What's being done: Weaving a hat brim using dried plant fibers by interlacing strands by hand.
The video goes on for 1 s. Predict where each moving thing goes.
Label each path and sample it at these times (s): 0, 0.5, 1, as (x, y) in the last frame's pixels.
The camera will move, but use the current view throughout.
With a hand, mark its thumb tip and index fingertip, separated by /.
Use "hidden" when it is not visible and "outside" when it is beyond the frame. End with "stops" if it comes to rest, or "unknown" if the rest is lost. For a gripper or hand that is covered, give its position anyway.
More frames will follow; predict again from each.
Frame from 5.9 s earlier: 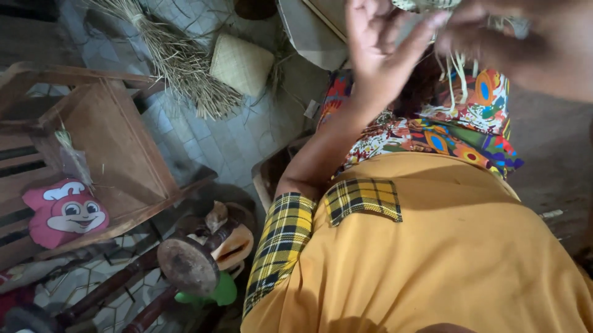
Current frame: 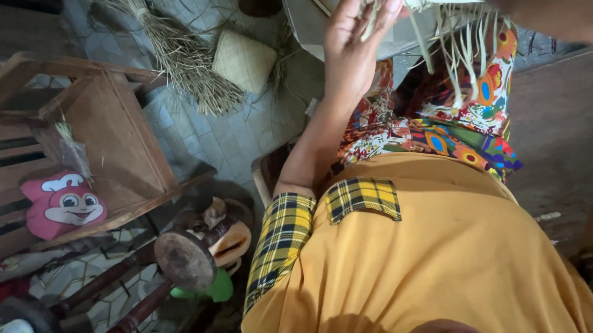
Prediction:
partly woven straw hat with loose strands: (443, 11) (421, 12) (401, 9)
left hand: (391, 16)/outside (390, 16)/(385, 4) (403, 18)/outside

